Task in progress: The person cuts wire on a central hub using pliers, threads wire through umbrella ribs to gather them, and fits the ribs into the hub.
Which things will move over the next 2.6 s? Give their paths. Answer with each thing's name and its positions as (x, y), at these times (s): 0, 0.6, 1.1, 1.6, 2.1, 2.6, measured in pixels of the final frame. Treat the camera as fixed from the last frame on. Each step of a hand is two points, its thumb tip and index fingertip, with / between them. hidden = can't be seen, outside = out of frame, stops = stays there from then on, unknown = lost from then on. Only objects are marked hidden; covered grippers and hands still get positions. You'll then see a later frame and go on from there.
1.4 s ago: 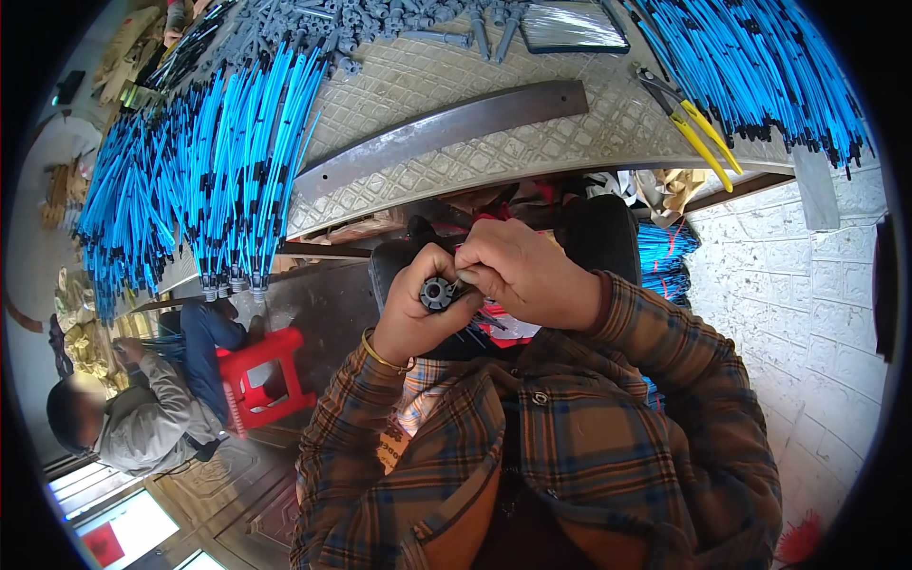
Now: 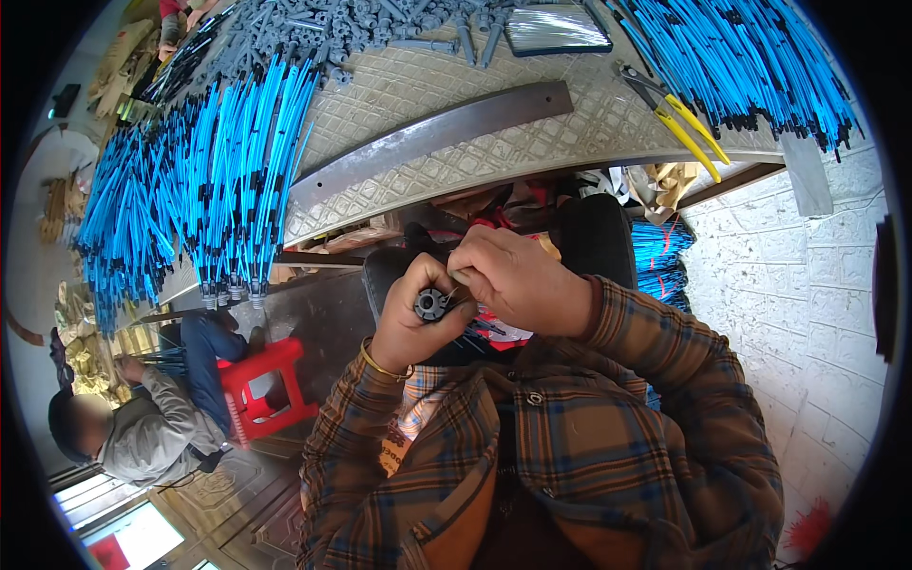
yellow-handled cutting pliers: (670, 113) (670, 113) (670, 113) (668, 111) (664, 151) (540, 246)
gray hub with blue umbrella ribs: (432, 305) (428, 296) (431, 292) (431, 265) (447, 274) (451, 279)
left hand: (470, 308)/(443, 291) (470, 299)/(442, 284) (469, 290)/(451, 275) (464, 259)/(449, 257) (479, 270)/(464, 269) (485, 286)/(467, 273)
right hand: (468, 281)/(458, 273) (472, 296)/(464, 288) (471, 292)/(468, 280) (671, 142)/(684, 127) (666, 213)/(663, 208) (595, 256)/(572, 232)

